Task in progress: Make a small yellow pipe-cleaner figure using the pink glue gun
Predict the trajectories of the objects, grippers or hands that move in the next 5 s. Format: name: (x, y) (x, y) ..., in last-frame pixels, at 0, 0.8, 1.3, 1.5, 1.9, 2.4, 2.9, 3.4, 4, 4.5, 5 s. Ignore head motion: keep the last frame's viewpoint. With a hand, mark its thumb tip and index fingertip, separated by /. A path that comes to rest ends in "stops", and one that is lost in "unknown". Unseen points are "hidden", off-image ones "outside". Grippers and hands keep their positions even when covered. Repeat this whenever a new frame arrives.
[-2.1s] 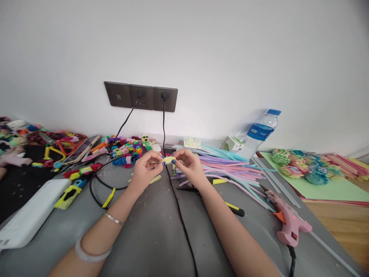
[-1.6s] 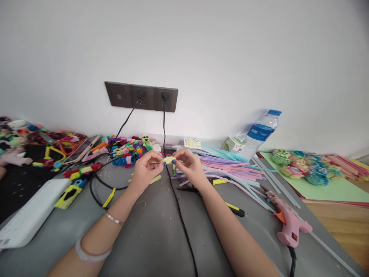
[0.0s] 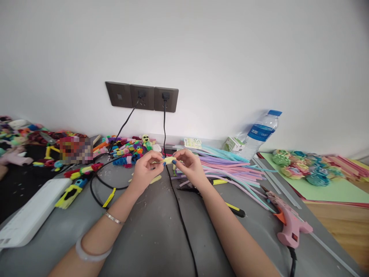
left hand: (164, 164)/(161, 162) (165, 164)/(161, 162) (165, 162)/(163, 160) (166, 163)/(163, 153) (166, 164)/(164, 158) (167, 164)/(165, 157) (167, 165)/(165, 158) (168, 164)/(164, 159) (163, 157)/(159, 155) stops
right hand: (174, 160)/(175, 158) (174, 160)/(175, 158) (175, 159)/(175, 156) (178, 155)/(179, 155) (177, 159)/(177, 155) (177, 161)/(177, 157) (176, 162)/(175, 157) (176, 163)/(174, 157) (180, 154)/(178, 153) (275, 190)/(289, 209) (275, 221)/(293, 244)

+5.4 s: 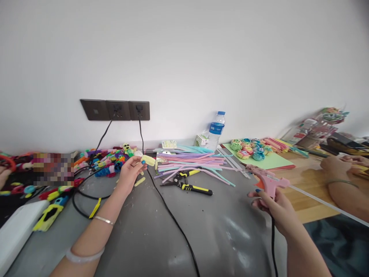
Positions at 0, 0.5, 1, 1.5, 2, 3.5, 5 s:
small yellow pipe-cleaner figure: (148, 160) (149, 161) (153, 165) (154, 146) (158, 146) (181, 154) (151, 163)
pink glue gun: (268, 182) (257, 167) (254, 174) (257, 123) (224, 106) (296, 162) (175, 167)
long pink pipe cleaner: (197, 168) (197, 168) (206, 179) (216, 151) (196, 140) hidden hidden
left hand: (145, 161)/(142, 159) (144, 162)/(142, 159) (149, 164)/(147, 163) (148, 146)/(149, 144) (152, 147)/(152, 145) (178, 156)/(174, 155) (150, 165)/(147, 164)
right hand: (253, 191)/(259, 191) (247, 177)/(250, 184) (249, 179)/(241, 181) (250, 136)/(237, 144) (219, 121)/(216, 122) (275, 169)/(281, 176) (173, 178)/(174, 185)

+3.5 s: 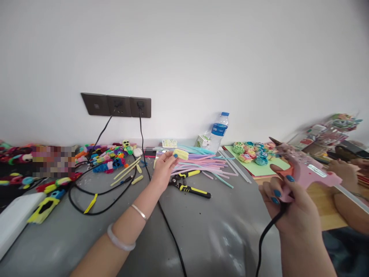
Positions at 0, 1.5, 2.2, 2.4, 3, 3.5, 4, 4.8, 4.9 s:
small yellow pipe-cleaner figure: (180, 154) (150, 161) (148, 159) (147, 159) (146, 158) (150, 161) (148, 159) stops
pink glue gun: (303, 169) (174, 167) (175, 166) (176, 167) (179, 165) (175, 167) (176, 167) (265, 190) (267, 200)
left hand: (177, 155)/(173, 154) (148, 163)/(145, 162) (145, 161)/(141, 160) (144, 161)/(140, 160) (143, 160)/(139, 159) (147, 162)/(144, 162) (145, 161)/(141, 160) stops
right hand: (279, 176)/(284, 183) (170, 178)/(171, 185) (172, 177)/(174, 186) (172, 177)/(174, 185) (174, 176)/(174, 181) (172, 179)/(174, 186) (172, 177)/(175, 186) (259, 190)/(254, 198) (264, 195)/(258, 202)

